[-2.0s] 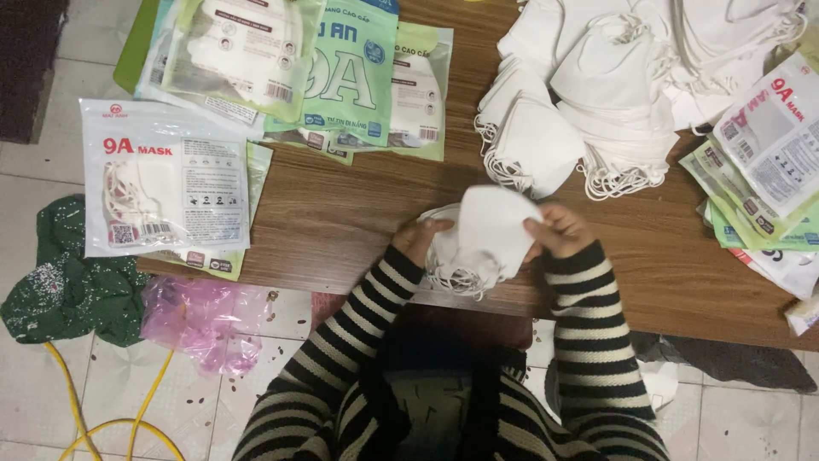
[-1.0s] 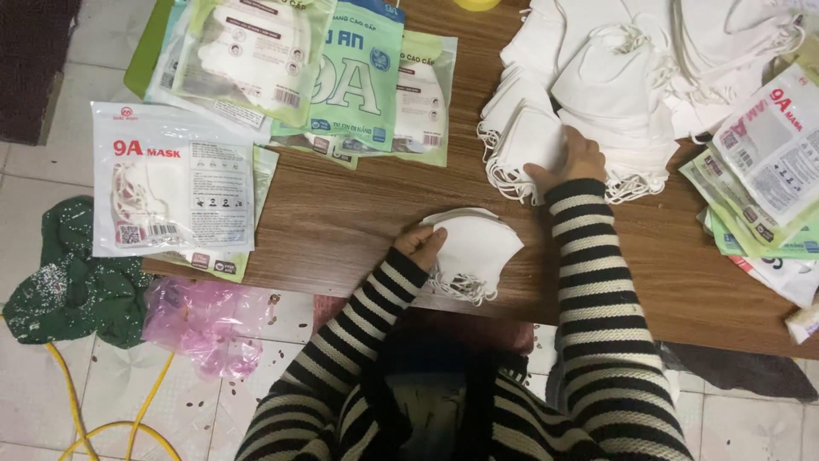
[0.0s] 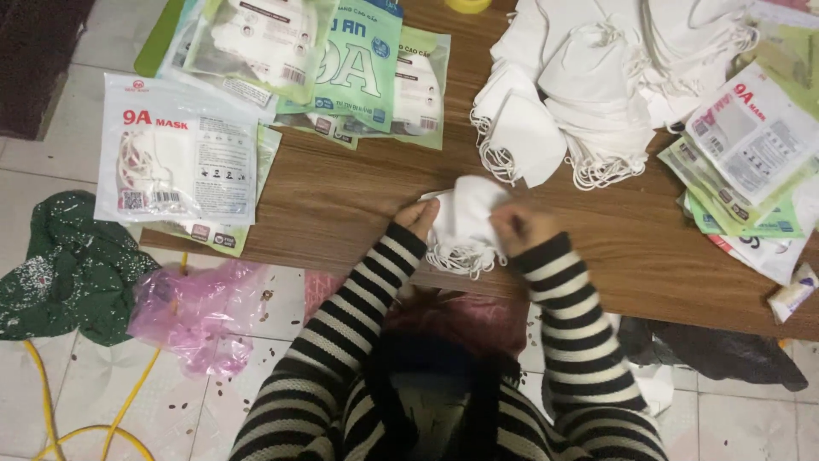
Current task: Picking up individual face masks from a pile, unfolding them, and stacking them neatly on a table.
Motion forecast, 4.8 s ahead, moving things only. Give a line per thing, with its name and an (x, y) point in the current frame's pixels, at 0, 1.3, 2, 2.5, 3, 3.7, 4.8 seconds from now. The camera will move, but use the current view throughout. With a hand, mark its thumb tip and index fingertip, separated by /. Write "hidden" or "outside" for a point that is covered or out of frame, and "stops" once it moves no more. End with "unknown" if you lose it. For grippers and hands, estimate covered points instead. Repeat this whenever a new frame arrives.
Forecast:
stack of white face masks: (456, 238) (468, 235) (467, 233) stops
white face mask: (527, 138) (527, 138) (528, 131) (520, 156) (468, 220) hidden hidden
left hand: (442, 202)/(450, 213) (452, 210)/(453, 208) (452, 211)/(452, 210) (442, 205)/(446, 207) (429, 193)/(443, 204) (444, 212)/(437, 183) (441, 205)/(449, 205)
right hand: (490, 218)/(492, 214) (529, 183)/(536, 173) (535, 164)/(537, 158) (549, 208)/(557, 192) (490, 235)/(495, 229) (517, 172)/(528, 153) (500, 241)/(494, 224)

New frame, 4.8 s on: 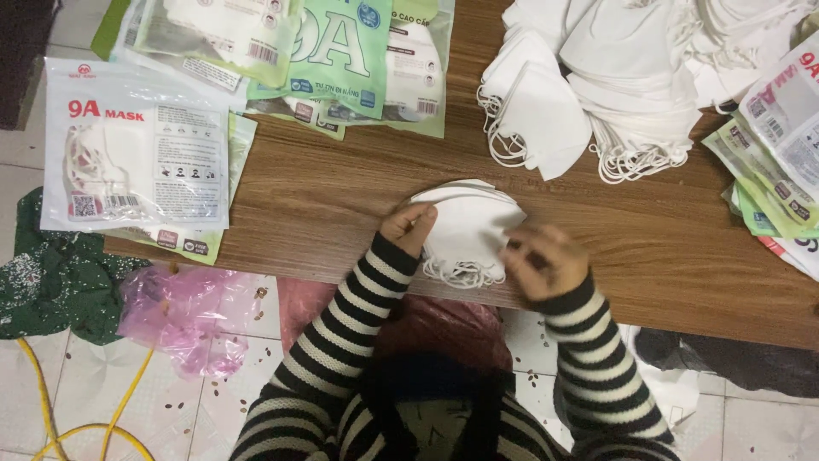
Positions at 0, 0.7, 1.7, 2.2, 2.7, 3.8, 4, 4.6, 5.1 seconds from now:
left hand: (435, 205)/(444, 204) (440, 217)/(437, 226) (432, 215)/(442, 220) (445, 221)/(449, 220) (441, 218)/(447, 219) (437, 213)/(445, 228) (449, 220)/(449, 227) stops
right hand: (501, 255)/(494, 234) (535, 141)/(584, 101) (501, 218)/(506, 213) (536, 144)/(549, 131) (526, 138)/(580, 89) (499, 214)/(502, 203) (494, 217)/(498, 206) (530, 137)/(577, 96) (527, 141)/(561, 121)

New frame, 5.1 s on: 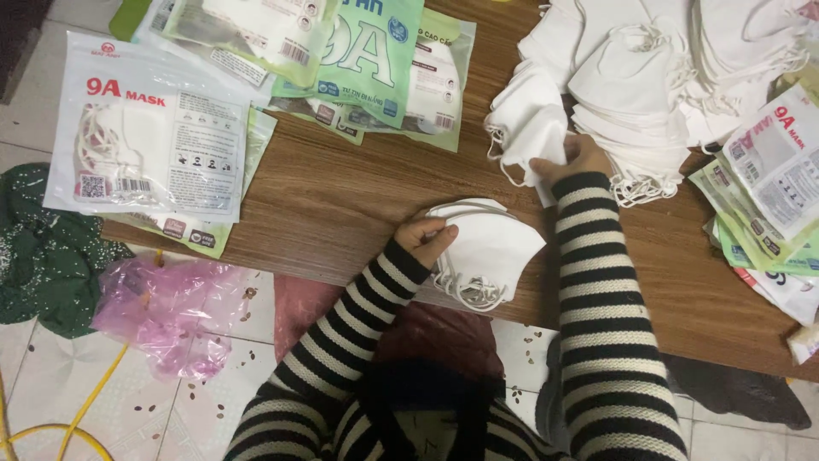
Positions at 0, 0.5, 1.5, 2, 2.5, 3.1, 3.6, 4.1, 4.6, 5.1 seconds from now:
stack of white face masks: (484, 250) (481, 249) (478, 248) (483, 247) (485, 247) (536, 180) (521, 170) stops
stack of white face masks: hidden hidden hidden hidden hidden (621, 204) (496, 256) (457, 271) (442, 284) (413, 256)
white face mask: (535, 138) (562, 158) (491, 247) hidden hidden hidden hidden hidden hidden hidden
left hand: (453, 230)/(454, 235) (454, 225)/(455, 232) (451, 225)/(449, 237) (453, 226)/(450, 233) (457, 229)/(448, 240) (531, 155)/(525, 159) (468, 221)/(479, 204) (451, 255)/(454, 231) (420, 255)/(429, 238) (393, 227)/(394, 212)
right hand: (533, 162)/(565, 146) (595, 158)/(608, 154) (518, 234)/(522, 232) (527, 154)/(556, 117) (540, 134)/(557, 125) (650, 208)/(658, 201) (521, 246)/(527, 241) (466, 250)/(472, 247) (481, 264)/(491, 259) (542, 175)/(556, 167)

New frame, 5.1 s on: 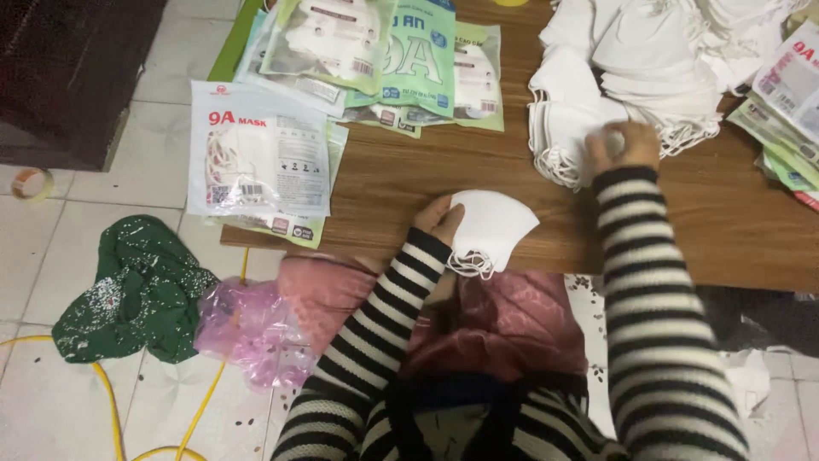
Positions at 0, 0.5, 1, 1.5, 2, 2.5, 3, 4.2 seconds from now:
stack of white face masks: (489, 230) (487, 229) (488, 231) (521, 216) (525, 206) (526, 195) (532, 202) (531, 208)
white face mask: hidden hidden hidden hidden hidden (599, 139) (535, 198) hidden
left hand: (469, 205)/(464, 195) (460, 204)/(460, 197) (461, 204)/(462, 197) (496, 189)/(497, 183) (499, 179)/(498, 170) (502, 171)/(502, 164) (503, 173)/(505, 163) (511, 183)/(510, 171)
right hand: (595, 138)/(608, 128) (578, 139)/(617, 116) (583, 144)/(618, 122) (580, 147)/(608, 127) (586, 141)/(609, 123) (629, 130)/(638, 126) (553, 179)/(560, 174) (593, 153)/(618, 133)

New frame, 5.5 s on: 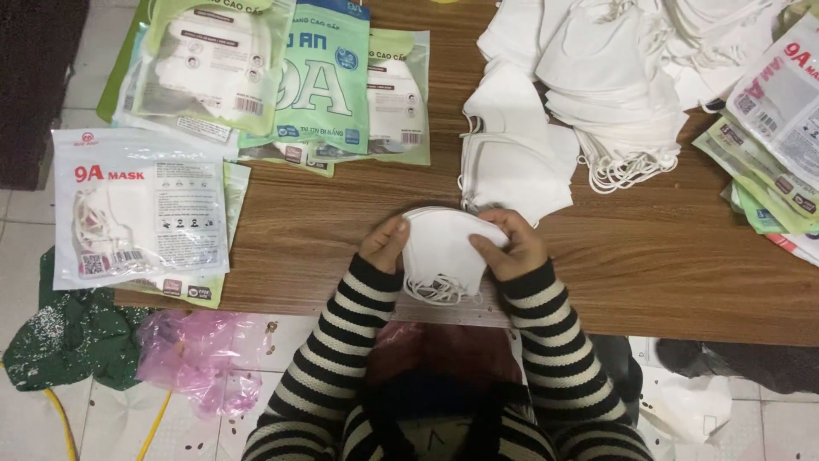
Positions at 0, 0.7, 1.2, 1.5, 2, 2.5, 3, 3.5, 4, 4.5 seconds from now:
white face mask: hidden (510, 178) (509, 179) (512, 184) (455, 254) hidden hidden hidden hidden hidden
white face mask: hidden hidden hidden hidden hidden hidden (510, 183) (461, 257) hidden hidden
left hand: (404, 222)/(413, 208) (423, 230)/(422, 211) (421, 231)/(421, 211) (421, 231)/(422, 212) (413, 225)/(419, 209) (423, 231)/(426, 212) (425, 231)/(426, 215) (415, 225)/(419, 208) (423, 235)/(424, 212) (424, 234)/(423, 211)
right hand: (470, 236)/(481, 212) (514, 191)/(551, 156) (528, 186)/(543, 177) (558, 178)/(559, 178) (485, 223)/(486, 214) (518, 186)/(544, 172) (529, 187)/(546, 194) (470, 228)/(480, 217) (496, 197)/(509, 190) (513, 196)/(561, 151)

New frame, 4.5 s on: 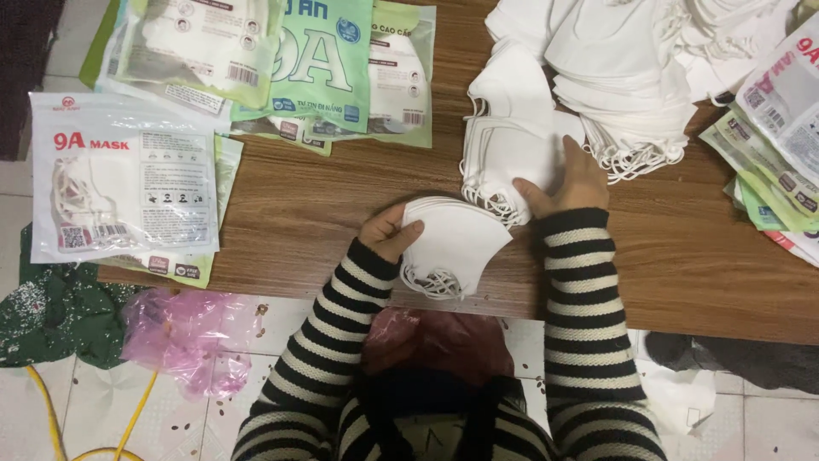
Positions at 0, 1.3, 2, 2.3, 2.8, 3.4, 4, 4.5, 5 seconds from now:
white face mask: hidden hidden (513, 168) (524, 194) (453, 243) hidden hidden hidden hidden
left hand: (423, 220)/(423, 197) (423, 224)/(413, 185) (432, 228)/(433, 212) (426, 222)/(431, 210) stops
right hand: (515, 184)/(566, 140) (501, 192)/(503, 197) (530, 175)/(546, 157) (563, 172)/(575, 166) (472, 204)/(477, 190) (519, 172)/(557, 136) (520, 172)/(557, 139) (522, 173)/(548, 154) (526, 170)/(544, 163)

